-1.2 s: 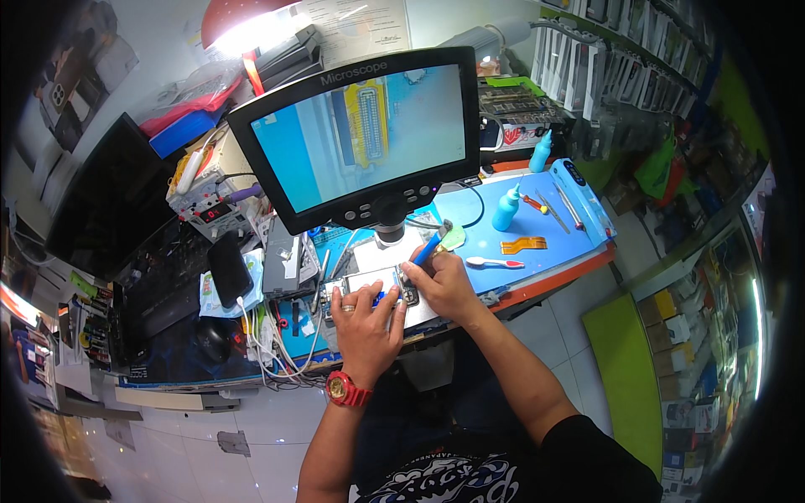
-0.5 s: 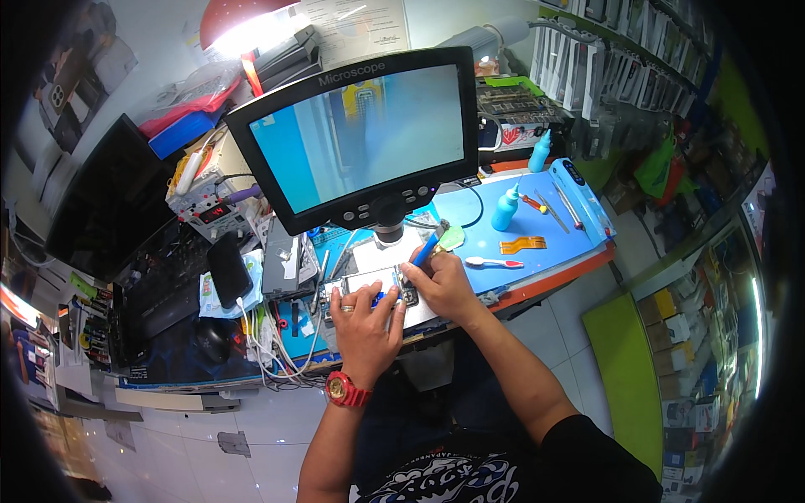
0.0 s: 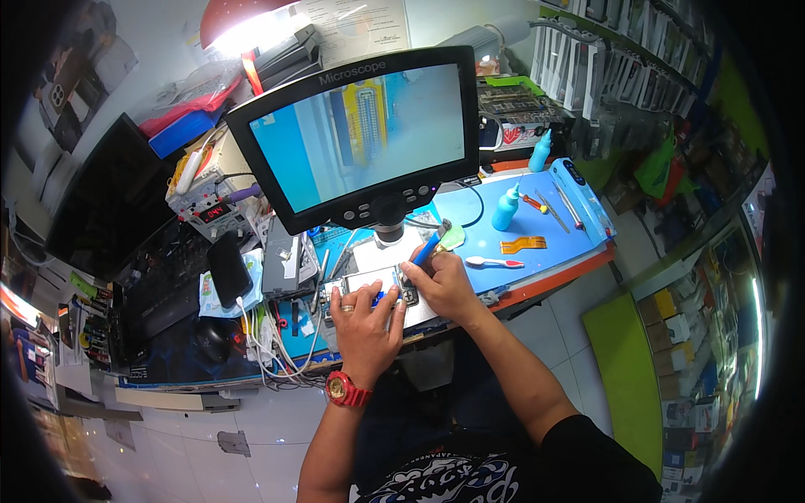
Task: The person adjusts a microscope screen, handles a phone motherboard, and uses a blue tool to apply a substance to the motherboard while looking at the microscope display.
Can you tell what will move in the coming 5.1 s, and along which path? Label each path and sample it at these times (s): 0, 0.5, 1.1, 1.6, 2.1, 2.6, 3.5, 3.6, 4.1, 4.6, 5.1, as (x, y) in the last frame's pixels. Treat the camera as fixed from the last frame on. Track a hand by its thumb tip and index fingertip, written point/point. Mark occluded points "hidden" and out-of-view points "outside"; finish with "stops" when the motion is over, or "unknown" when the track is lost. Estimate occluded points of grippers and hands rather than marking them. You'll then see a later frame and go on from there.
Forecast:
blue-handled pen-like tool: (428, 246) (432, 246) (426, 247) (426, 246) (426, 247) (427, 247) (560, 248) (562, 249) (576, 222) (533, 208) (540, 225)
right hand: (404, 266)/(410, 269) (408, 264)/(411, 265) (405, 265)/(412, 266) (404, 265)/(411, 266) (404, 265)/(411, 267) (404, 265)/(411, 270) (546, 244)/(537, 242) (550, 244)/(540, 243) (565, 237)/(572, 243) (537, 222)/(548, 216) (521, 281)/(524, 272)

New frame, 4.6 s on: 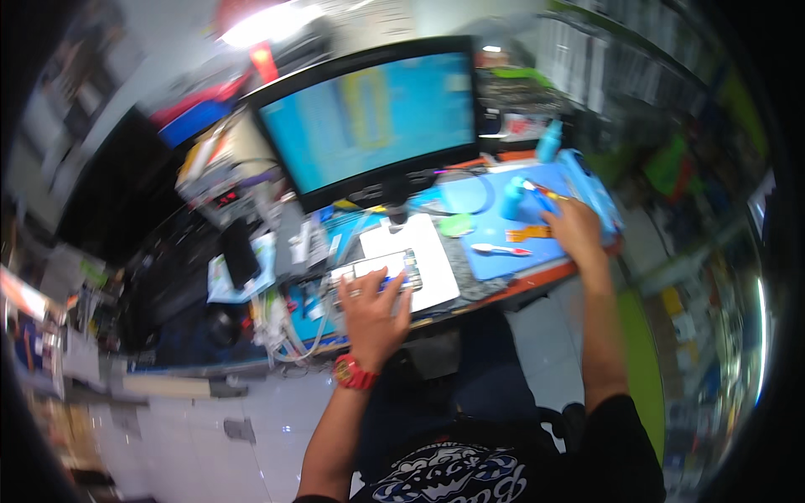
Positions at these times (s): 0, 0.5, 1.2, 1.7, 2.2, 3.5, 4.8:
left hand: (407, 294)/(402, 275) (416, 299)/(398, 271) (111, 269)/(115, 271) (116, 270)/(118, 267) (115, 268)/(117, 263) (96, 260)/(95, 271) (452, 277)/(434, 280)
right hand: (547, 214)/(558, 208) (530, 271)/(533, 261) (509, 341)/(509, 335) (508, 352)/(509, 344) (489, 360)/(490, 355) (478, 376)/(477, 368) (509, 348)/(507, 336)

